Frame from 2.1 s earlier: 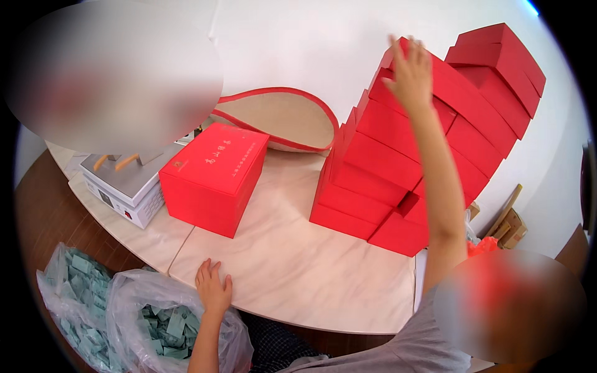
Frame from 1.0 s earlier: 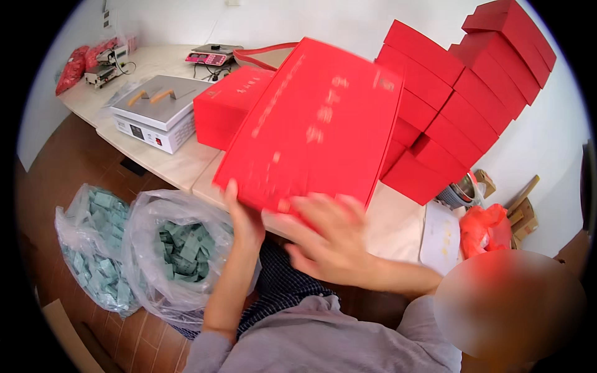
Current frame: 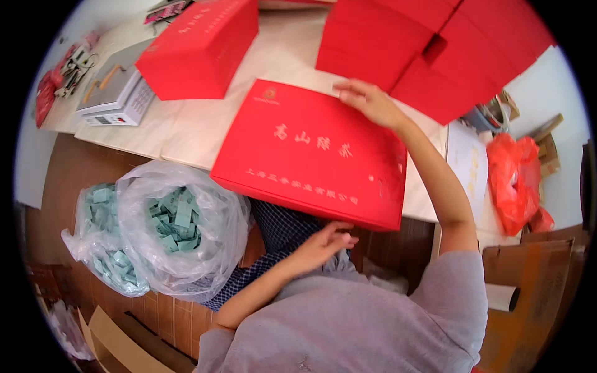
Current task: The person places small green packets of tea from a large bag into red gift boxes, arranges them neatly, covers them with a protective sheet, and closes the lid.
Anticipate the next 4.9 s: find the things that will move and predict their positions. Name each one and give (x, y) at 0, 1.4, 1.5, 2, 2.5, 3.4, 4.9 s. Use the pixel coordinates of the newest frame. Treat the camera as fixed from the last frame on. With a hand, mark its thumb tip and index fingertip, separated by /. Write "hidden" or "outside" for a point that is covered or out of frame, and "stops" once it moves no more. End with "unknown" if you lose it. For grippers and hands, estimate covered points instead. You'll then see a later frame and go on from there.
red gift box with hinged lid: (312, 154) (296, 126) (289, 127) (284, 122) stops
bunch of green tea packets: hidden hidden hidden hidden hidden (207, 229) (206, 247)
left hand: (346, 235)/(351, 228) (208, 62)/(191, 37) (201, 72)/(181, 51) (197, 234)/(195, 227) (250, 253)/(249, 250) (186, 246)/(202, 236) (194, 238)/(200, 238)
right hand: (344, 94)/(338, 88) (338, 94)/(336, 75) (304, 131)/(298, 103) (234, 199)/(218, 180) (212, 208)/(207, 179) (212, 226)/(215, 224) (201, 205)/(191, 197)

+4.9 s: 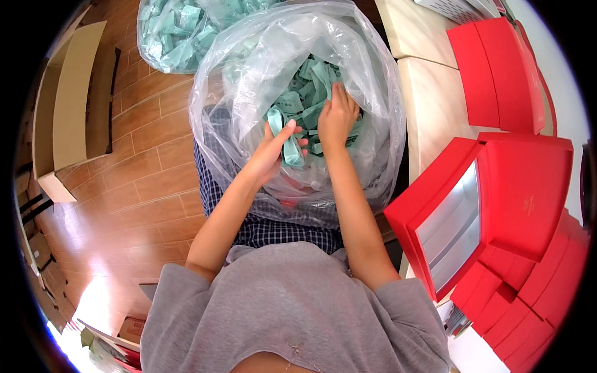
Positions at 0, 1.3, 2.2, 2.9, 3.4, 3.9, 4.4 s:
bunch of green tea packets: (285, 138) (284, 150) (476, 195) (468, 189) stops
left hand: (293, 122)/(287, 119) (304, 156)/(267, 100) (377, 222)/(390, 183) (325, 159)/(330, 147) (313, 176)/(313, 167) (283, 121)/(274, 104) (289, 128)/(274, 115)
right hand: (329, 102)/(334, 85) (325, 122)/(316, 120) (466, 207)/(487, 201) (428, 265)/(435, 261) (340, 126)/(354, 116) (315, 138)/(323, 120) (328, 124)/(334, 112)

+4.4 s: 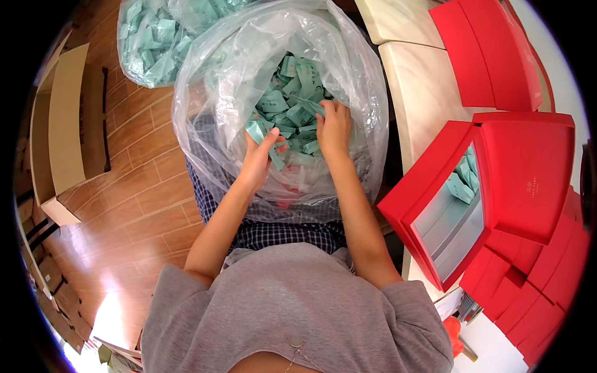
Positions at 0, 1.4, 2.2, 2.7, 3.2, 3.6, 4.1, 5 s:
bunch of green tea packets: (265, 142) (274, 138) (306, 166) (457, 210) (444, 184) (452, 194) stops
left hand: (275, 128)/(261, 117) (281, 126)/(273, 120) (323, 210)/(292, 118) (376, 250)/(396, 200) (355, 208)/(366, 183) (323, 162)/(326, 144) (308, 194)/(312, 184) (281, 148)/(278, 130)
right hand: (317, 120)/(321, 107) (303, 74)/(327, 62) (338, 161)/(312, 138) (448, 231)/(468, 210) (426, 201)/(468, 172) (433, 255)/(447, 247) (314, 134)/(312, 120) (323, 127)/(314, 116)

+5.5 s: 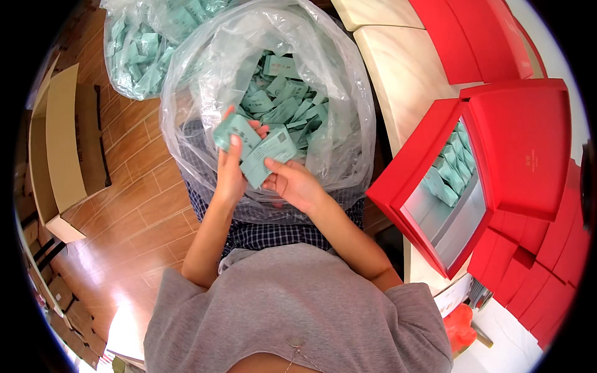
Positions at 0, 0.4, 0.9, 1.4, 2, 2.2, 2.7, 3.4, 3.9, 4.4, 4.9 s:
bunch of green tea packets: (254, 149) (261, 174) (259, 164) (260, 156) (253, 146) (274, 149) (286, 161) (430, 188) (430, 205) stops
left hand: (233, 131)/(236, 109) (246, 145)/(271, 148) (249, 141)/(269, 146) (255, 137)/(274, 141) (261, 135)/(258, 126) (282, 150)/(250, 119) (299, 176)/(281, 124) (331, 193)/(342, 165) (302, 151)/(303, 135) (297, 190)/(297, 181) (253, 125)/(254, 118)
right hand: (273, 157)/(262, 153) (274, 180)/(258, 154) (304, 125)/(301, 121) (300, 126)/(300, 120) (322, 133)/(323, 126) (301, 134)/(307, 125) (294, 169)/(288, 150) (418, 204)/(451, 179) (349, 209)/(352, 199) (266, 153)/(270, 131) (307, 120)/(318, 108)

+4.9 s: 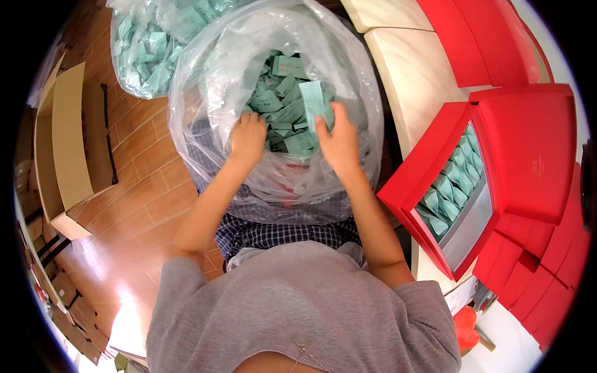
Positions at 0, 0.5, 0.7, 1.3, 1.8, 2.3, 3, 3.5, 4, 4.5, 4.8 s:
bunch of green tea packets: (314, 105) (294, 157) (278, 199) (329, 252) (457, 238) (432, 215) stops
left hand: (263, 125)/(264, 118) (264, 116)/(261, 110) (271, 154)/(284, 168) (338, 281)/(348, 183) (420, 196)/(462, 187) (431, 203)/(452, 193) (431, 177)/(439, 175) (427, 165)/(441, 162) (448, 189)/(475, 155) (480, 205)/(491, 178) (283, 89)/(284, 80)
right hand: (318, 121)/(329, 109) (324, 176)/(317, 166) (302, 212)/(293, 208) (335, 262)/(334, 237) (462, 259)/(476, 246) (431, 229)/(448, 214) (436, 245)/(452, 215) (447, 216)/(459, 196) (476, 171)/(480, 163) (487, 188)/(489, 180) (321, 254)/(315, 242)

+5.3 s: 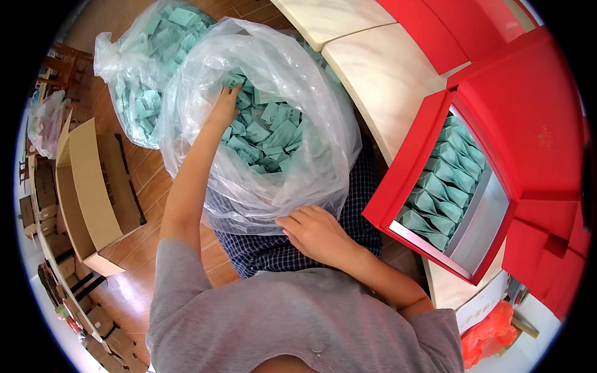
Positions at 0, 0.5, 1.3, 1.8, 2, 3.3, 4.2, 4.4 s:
bunch of green tea packets: (233, 82) (256, 100) (237, 171) (264, 173) (357, 192) (479, 187) (479, 202) (479, 202)
green tea packet: hidden hidden hidden hidden hidden hidden (246, 129) (264, 137)
left hand: (237, 111)/(239, 86) (255, 106)/(247, 92) (200, 144)/(221, 129) (220, 157)/(254, 142) (266, 173)/(302, 126) (322, 180)/(332, 175) (241, 163)/(222, 158) (237, 175)/(222, 171)
right hand: (290, 235)/(282, 221) (285, 223)/(280, 204) (309, 207)/(321, 180) (289, 217)/(312, 172) (367, 223)/(400, 190) (470, 203)/(489, 186) (251, 117)/(258, 104) (277, 138)/(281, 132)

